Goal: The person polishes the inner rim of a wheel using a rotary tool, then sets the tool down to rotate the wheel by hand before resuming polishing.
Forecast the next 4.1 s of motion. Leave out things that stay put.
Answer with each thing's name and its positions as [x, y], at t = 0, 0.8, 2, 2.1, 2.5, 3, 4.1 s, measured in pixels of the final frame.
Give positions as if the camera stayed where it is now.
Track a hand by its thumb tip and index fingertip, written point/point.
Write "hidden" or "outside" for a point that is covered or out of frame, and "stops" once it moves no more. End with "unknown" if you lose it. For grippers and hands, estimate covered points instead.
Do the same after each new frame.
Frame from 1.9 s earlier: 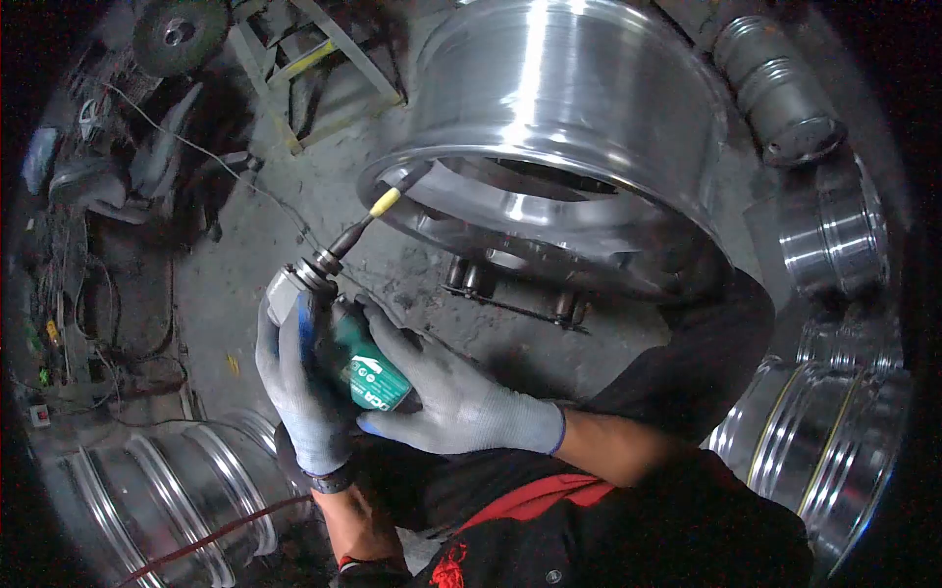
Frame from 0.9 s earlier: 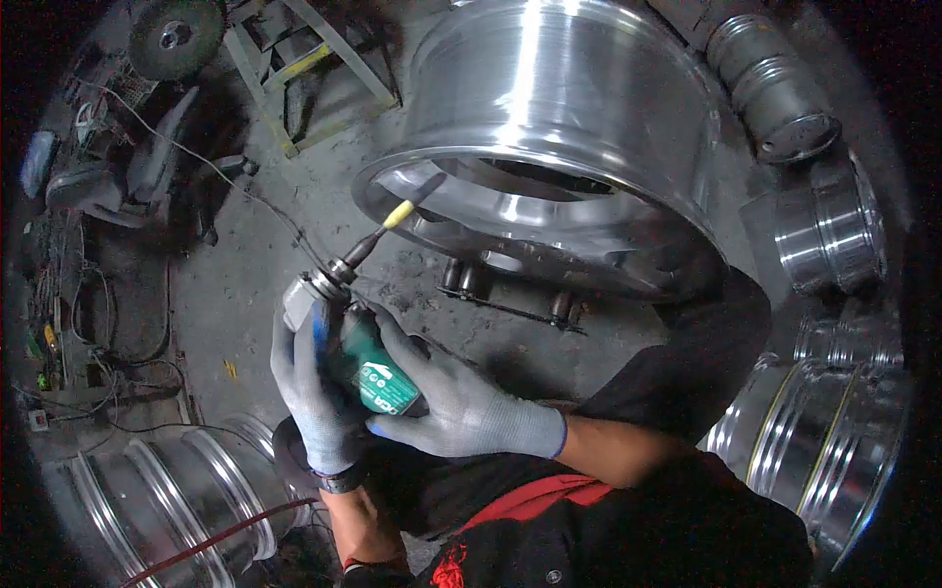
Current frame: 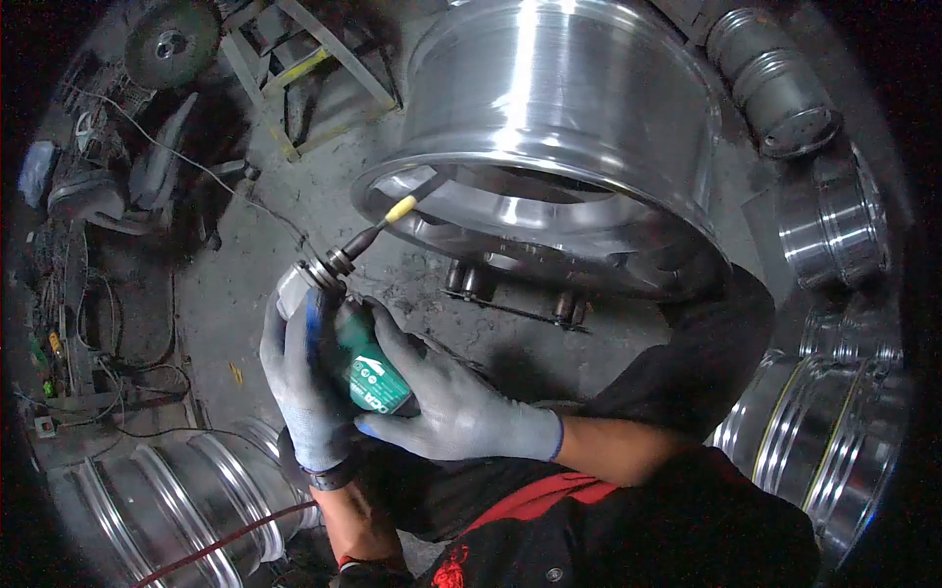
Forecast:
green rotary grinder with yellow-banded polishing bit: [343, 315] [332, 302] [325, 314] [326, 313] [318, 315] [318, 316] [330, 308]
left hand: [321, 310]/[316, 275] [309, 291]/[310, 265] [316, 308]/[313, 273] [307, 308]/[307, 279] [304, 307]/[301, 274] [288, 304]/[306, 279] [300, 293]/[317, 271]
right hand: [369, 411]/[384, 289] [361, 407]/[375, 290] [361, 412]/[374, 287] [362, 412]/[372, 289] [353, 420]/[361, 307] [356, 417]/[364, 305] [367, 410]/[373, 281]

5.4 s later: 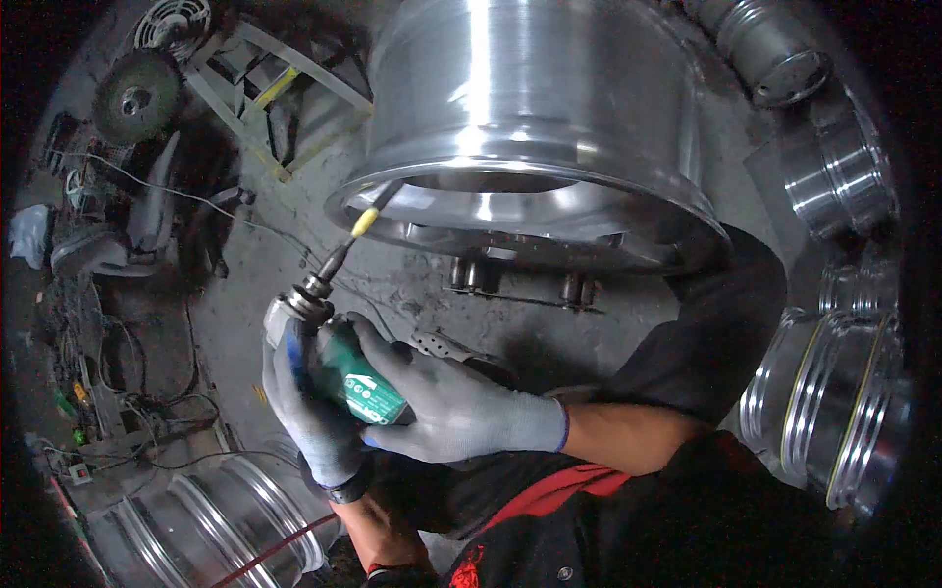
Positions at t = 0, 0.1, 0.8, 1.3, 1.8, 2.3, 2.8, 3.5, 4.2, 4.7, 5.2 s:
green rotary grinder with yellow-banded polishing bit: [328, 337] [344, 339] [327, 338] [354, 339] [367, 339] [365, 339] [372, 341] [366, 344] [331, 348] [328, 342] [317, 337]
left hand: [289, 328]/[309, 299] [309, 329]/[324, 302] [301, 327]/[318, 303] [338, 332]/[347, 307] [366, 338]/[342, 306] [371, 341]/[347, 311] [356, 342]/[357, 319] [341, 339]/[357, 313] [302, 342]/[319, 316] [297, 338]/[317, 312] [285, 331]/[300, 305]
right hand: [375, 429]/[368, 307] [383, 430]/[381, 309] [379, 430]/[368, 311] [400, 430]/[398, 309] [407, 431]/[407, 316] [407, 423]/[403, 305] [406, 422]/[407, 315] [405, 422]/[401, 317] [380, 425]/[363, 316] [372, 428]/[364, 319] [359, 424]/[350, 308]

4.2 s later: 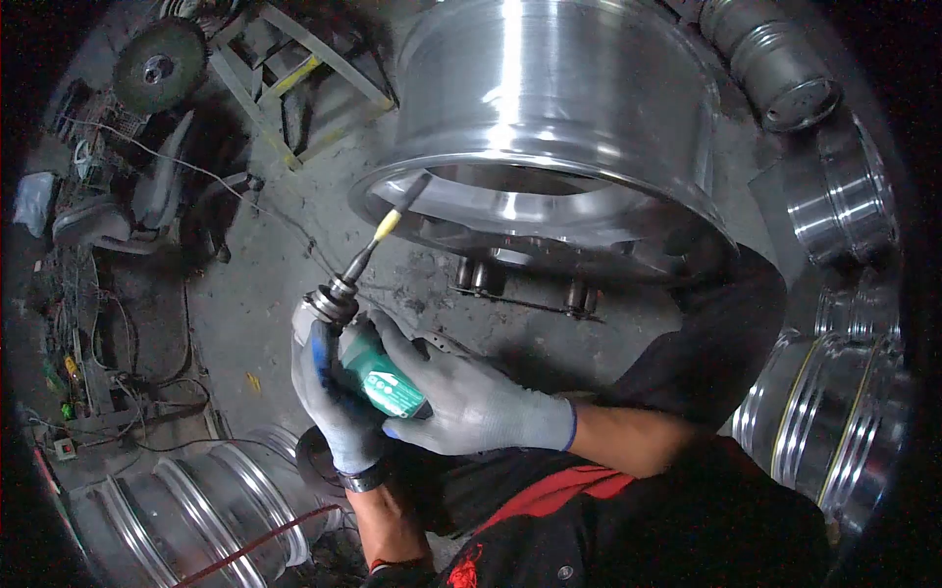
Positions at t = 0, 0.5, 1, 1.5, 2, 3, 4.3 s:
green rotary grinder with yellow-banded polishing bit: [350, 335] [348, 328] [337, 322] [332, 319] [326, 318] [315, 322] [333, 313]
left hand: [319, 326]/[338, 301] [316, 321]/[338, 296] [303, 312]/[320, 287] [313, 311]/[316, 287] [296, 308]/[308, 283] [286, 307]/[306, 288] [297, 296]/[312, 272]
right hand: [396, 419]/[387, 303] [387, 421]/[387, 306] [375, 416]/[375, 294] [371, 411]/[371, 292] [360, 417]/[370, 300] [354, 420]/[359, 304] [369, 415]/[377, 284]

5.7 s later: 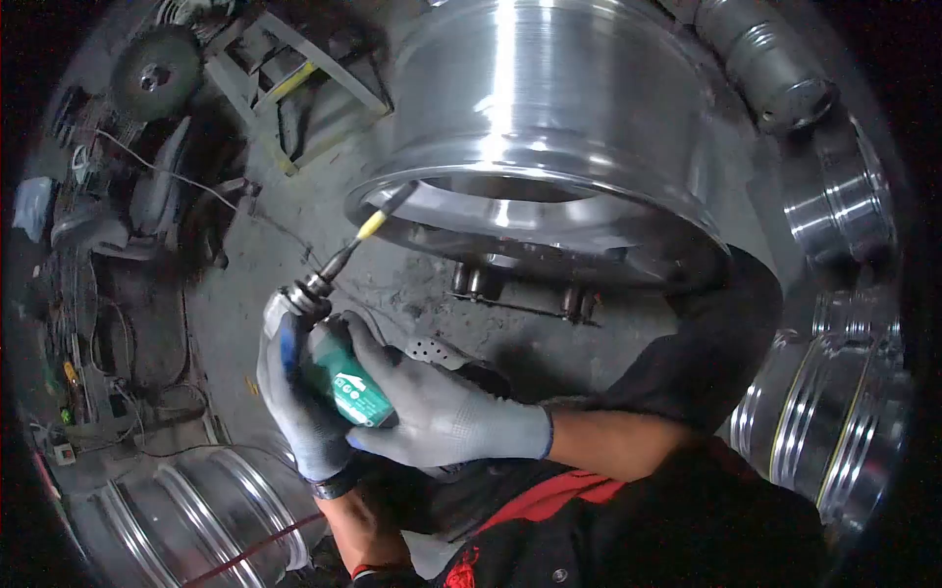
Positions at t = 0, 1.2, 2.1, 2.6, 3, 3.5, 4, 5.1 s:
green rotary grinder with yellow-banded polishing bit: [322, 335] [326, 336] [402, 341] [421, 346] [395, 346] [406, 346] [382, 346] [399, 347]
left hand: [301, 324]/[306, 293] [292, 323]/[315, 304] [377, 337]/[390, 311] [391, 340]/[411, 316] [361, 343]/[383, 316] [375, 342]/[391, 315] [343, 341]/[357, 310] [355, 344]/[384, 317]
right hand: [363, 430]/[363, 307] [360, 426]/[366, 311] [439, 424]/[440, 310] [469, 429]/[456, 320] [459, 420]/[434, 309] [476, 423]/[445, 315] [442, 422]/[413, 308] [468, 423]/[429, 311]

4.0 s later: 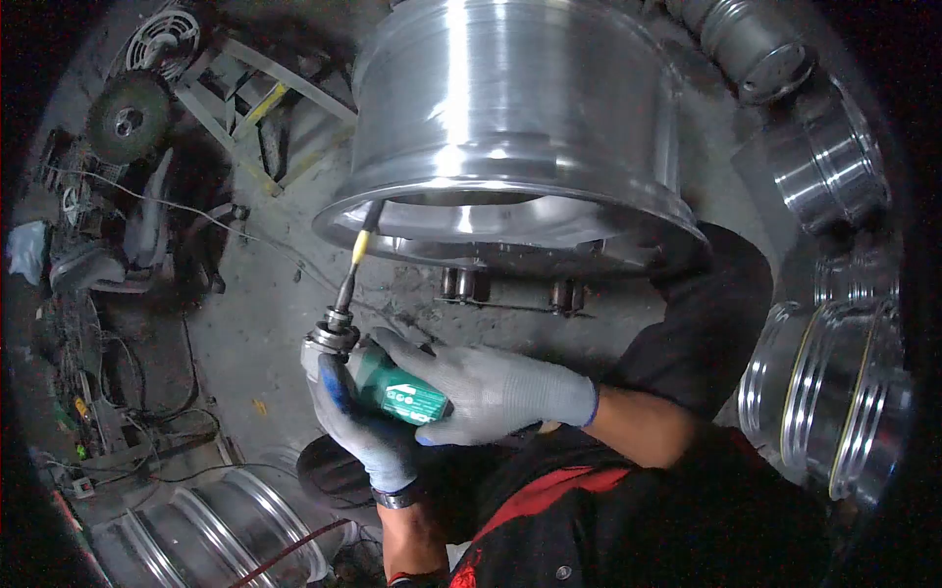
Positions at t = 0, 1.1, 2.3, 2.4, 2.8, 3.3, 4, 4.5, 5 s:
green rotary grinder with yellow-banded polishing bit: [358, 362] [373, 362] [474, 393] [492, 393] [504, 378] [509, 412] [509, 414] [478, 371] [461, 357]
left hand: [320, 361]/[333, 329] [331, 363]/[357, 334] [458, 398]/[425, 364] [492, 396]/[464, 353] [510, 390]/[503, 364] [309, 244]/[287, 198] [319, 219]/[317, 211] [454, 380]/[418, 336] [457, 359]/[452, 329]
right hand: [422, 431]/[384, 323] [446, 430]/[400, 324] [516, 421]/[491, 349] [524, 421]/[509, 348] [523, 414]/[517, 333] [521, 433]/[515, 371] [523, 430]/[519, 372] [496, 393]/[491, 326] [483, 377]/[473, 319]

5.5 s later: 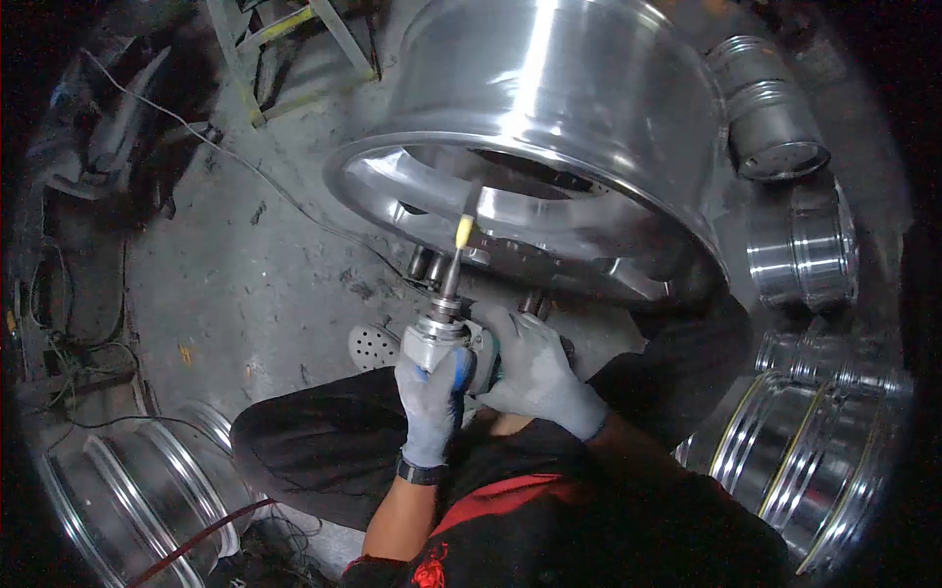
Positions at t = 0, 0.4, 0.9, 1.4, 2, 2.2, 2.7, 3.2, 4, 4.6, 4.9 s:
green rotary grinder with yellow-banded polishing bit: [453, 344] [435, 347] [416, 349] [460, 350] [418, 341] [425, 339] [443, 341] [430, 336] [404, 344] [406, 346] [379, 340]
left hand: [458, 346]/[449, 320] [433, 345]/[419, 313] [418, 346]/[410, 315] [453, 347]/[456, 322] [408, 337]/[407, 309] [414, 334]/[414, 306] [432, 340]/[437, 315] [417, 337]/[420, 309] [386, 336]/[392, 309] [394, 334]/[406, 310] [351, 326]/[377, 297]
right hand: [467, 377]/[475, 306] [452, 375]/[456, 303] [438, 382]/[445, 307] [468, 378]/[479, 311] [438, 373]/[443, 299] [445, 376]/[451, 300] [454, 376]/[466, 306] [443, 371]/[454, 305] [427, 373]/[432, 307] [425, 374]/[435, 313] [402, 361]/[405, 300]

